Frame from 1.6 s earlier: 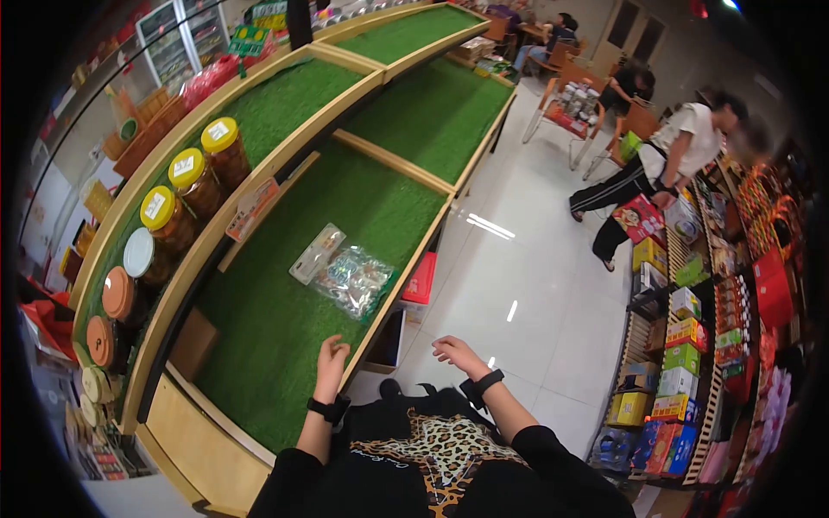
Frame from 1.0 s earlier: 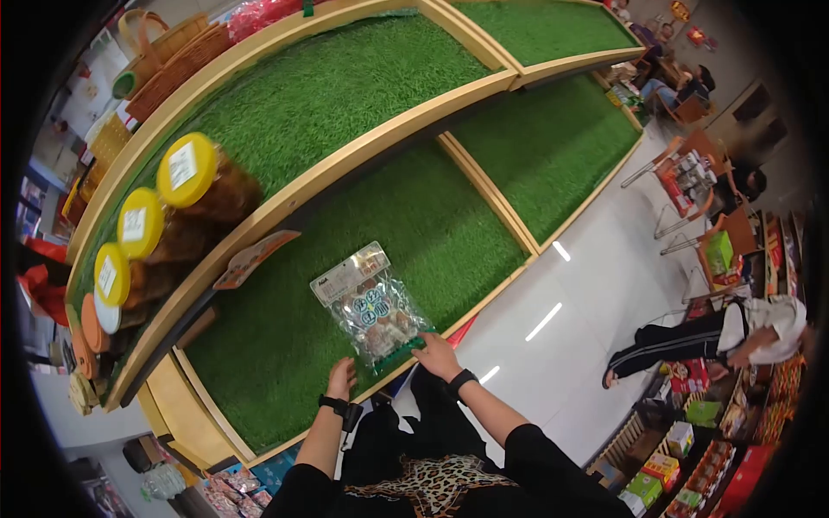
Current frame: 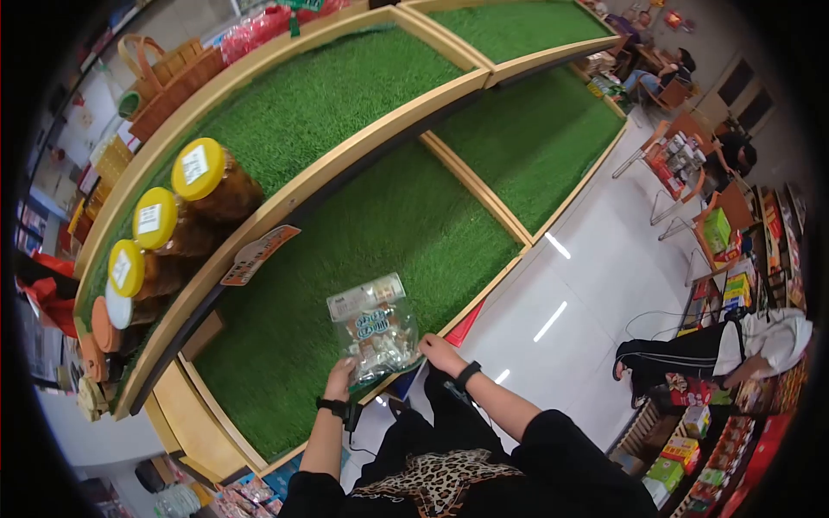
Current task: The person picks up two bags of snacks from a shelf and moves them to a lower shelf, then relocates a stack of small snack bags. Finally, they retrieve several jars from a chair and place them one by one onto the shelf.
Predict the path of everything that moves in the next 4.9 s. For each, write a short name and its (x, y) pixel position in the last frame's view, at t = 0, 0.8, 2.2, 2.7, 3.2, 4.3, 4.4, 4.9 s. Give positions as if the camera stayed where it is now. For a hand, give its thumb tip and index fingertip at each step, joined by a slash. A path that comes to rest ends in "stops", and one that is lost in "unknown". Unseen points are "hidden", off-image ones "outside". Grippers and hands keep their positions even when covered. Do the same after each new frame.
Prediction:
clear snack bag with green label: (376, 332) (589, 426) (717, 263) (695, 206) (705, 177) (692, 124) (687, 119) (671, 108)
left hand: (352, 360)/(358, 357) (483, 449)/(492, 421) (658, 295)/(660, 265) (647, 242)/(645, 220) (675, 208)/(671, 186) (677, 134)/(673, 126) (672, 127)/(669, 122) (658, 108)/(654, 112)
right hand: (418, 343)/(420, 345) (564, 465)/(569, 440) (699, 338)/(702, 316) (692, 279)/(692, 260) (705, 232)/(701, 220) (694, 165)/(696, 162) (690, 161)/(692, 160) (676, 144)/(673, 143)

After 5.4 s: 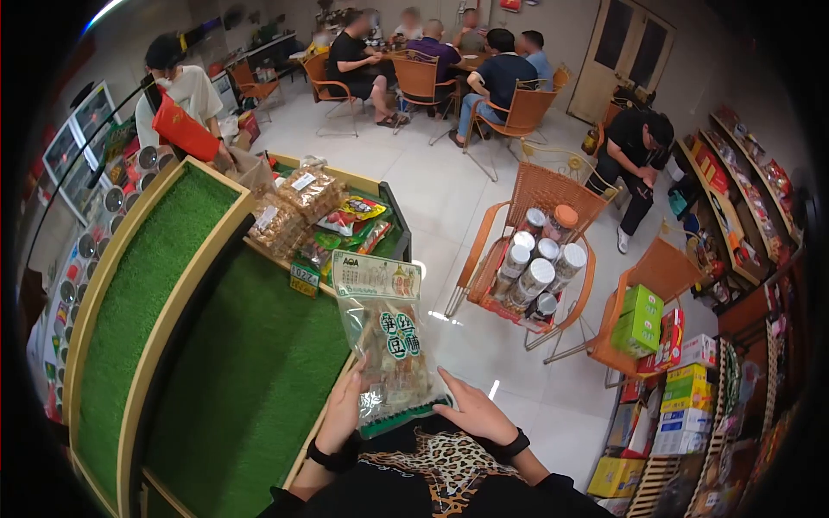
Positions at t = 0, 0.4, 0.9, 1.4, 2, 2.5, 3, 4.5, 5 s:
clear snack bag with green label: (386, 341) (403, 321) (387, 243) (382, 243) (381, 246) (366, 239) stops
clear jar with patterned foil lid: (534, 280) (534, 280) (534, 280) (534, 280) (534, 280) (534, 280) (534, 280) (568, 269) (588, 258)
left hand: (354, 371)/(364, 354) (385, 335)/(391, 326) (367, 256)/(371, 251) (359, 234)/(365, 226) (362, 245)/(365, 243) (337, 238)/(332, 237) (292, 251)/(315, 250) (574, 252)/(566, 253) (580, 255)/(576, 244)
right hand: (437, 408)/(445, 368) (445, 378)/(441, 340) (410, 277)/(412, 258) (381, 249)/(381, 249) (367, 221)/(374, 239) (369, 226)/(371, 233) (380, 221)/(374, 224) (580, 262)/(583, 264) (594, 252)/(600, 250)

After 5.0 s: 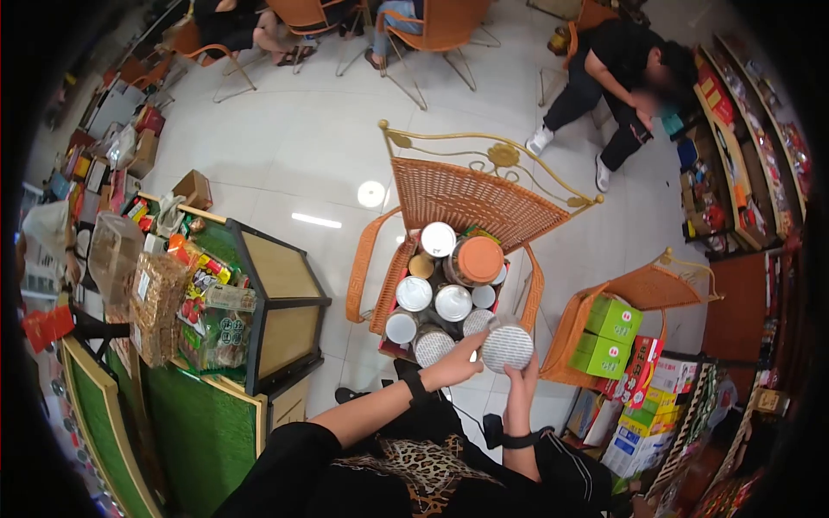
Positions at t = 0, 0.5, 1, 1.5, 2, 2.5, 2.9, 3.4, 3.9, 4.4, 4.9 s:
clear jar with patterned foil lid: (505, 350) (280, 456) (161, 477) (84, 427) (94, 402) stops
left hand: (481, 369)/(486, 329) (280, 490)/(235, 454) (193, 500)/(154, 489) (111, 457)/(85, 448) (111, 422)/(94, 413) (149, 471)/(137, 455) (187, 483)/(178, 466) (190, 454)/(186, 435) (302, 391)/(311, 368) (419, 366)/(424, 337) (413, 388)/(416, 354)
right hand: (506, 368)/(527, 344) (304, 507)/(325, 463) (180, 513)/(150, 464) (92, 433)/(70, 409) (104, 407)/(84, 383) (134, 411)/(120, 386) (228, 415)/(223, 388) (297, 426)/(299, 400) (486, 379)/(495, 356) (443, 363)/(456, 343) (446, 377)/(456, 353)

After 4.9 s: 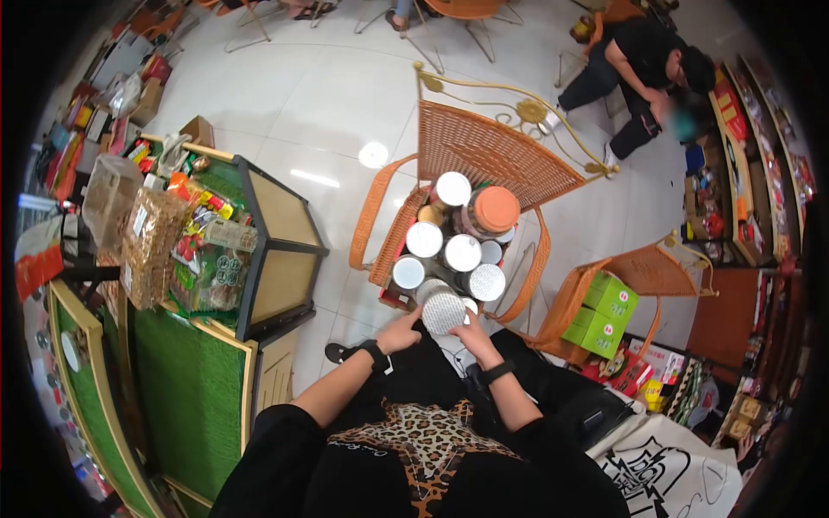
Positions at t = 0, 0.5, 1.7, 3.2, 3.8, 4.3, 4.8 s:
clear jar with patterned foil lid: (442, 311) (311, 365) (81, 398) (82, 382) stops
left hand: (415, 338)/(419, 303) (296, 400)/(293, 351) (88, 413)/(76, 412) (177, 427)/(171, 410) (293, 357)/(289, 324) (473, 291)/(469, 290) (484, 302)/(467, 285)
right hand: (449, 328)/(461, 306) (336, 386)/(356, 349) (88, 419)/(73, 383) (220, 404)/(216, 386) (444, 363)/(446, 343) (489, 288)/(516, 273) (474, 301)/(498, 264)

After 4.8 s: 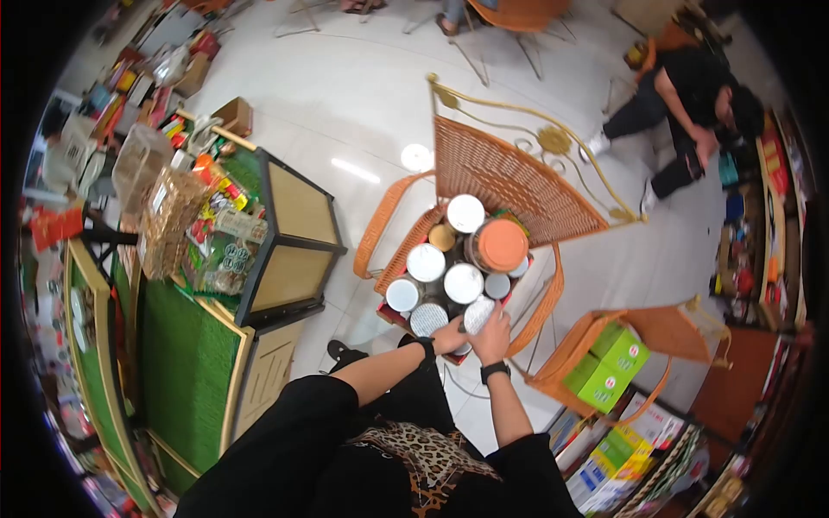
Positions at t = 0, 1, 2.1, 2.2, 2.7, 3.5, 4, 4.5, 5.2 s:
clear jar with patterned foil lid: (478, 316) (198, 393) (97, 380) (74, 368) (72, 285) stops
left hand: (476, 338)/(465, 316) (216, 413)/(186, 381) (115, 386)/(90, 383) (90, 373)/(68, 374) (92, 316)/(73, 315) (109, 368)/(95, 360) (185, 434)/(182, 422) (176, 408)/(169, 387) (327, 335)/(342, 326)
right hand: (468, 334)/(500, 300) (209, 415)/(179, 372) (105, 391)/(77, 381) (83, 377)/(55, 372) (75, 300)/(66, 269) (77, 319)/(75, 302) (188, 350)/(188, 335) (246, 385)/(248, 367) (454, 338)/(468, 326)

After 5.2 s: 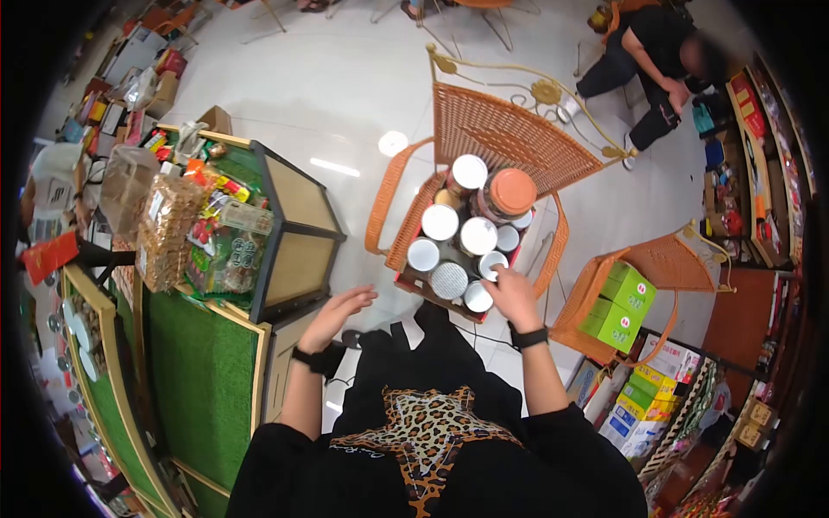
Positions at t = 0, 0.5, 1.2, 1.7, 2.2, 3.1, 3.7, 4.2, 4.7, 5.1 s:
clear jar with patterned foil lid: (448, 281) (445, 282) (336, 335) (165, 410) (60, 391) (76, 347) stops
left hand: (363, 297)/(374, 288) (444, 298)/(437, 290) (354, 362)/(326, 322) (189, 413)/(153, 399) (76, 389)/(63, 408) (129, 406)/(114, 393) (190, 429)/(179, 411) (223, 399)/(214, 369) (428, 281)/(439, 257) (504, 195)/(491, 186)
right hand: (483, 283)/(493, 271) (451, 301)/(453, 259) (348, 357)/(328, 309) (181, 420)/(138, 401) unknown

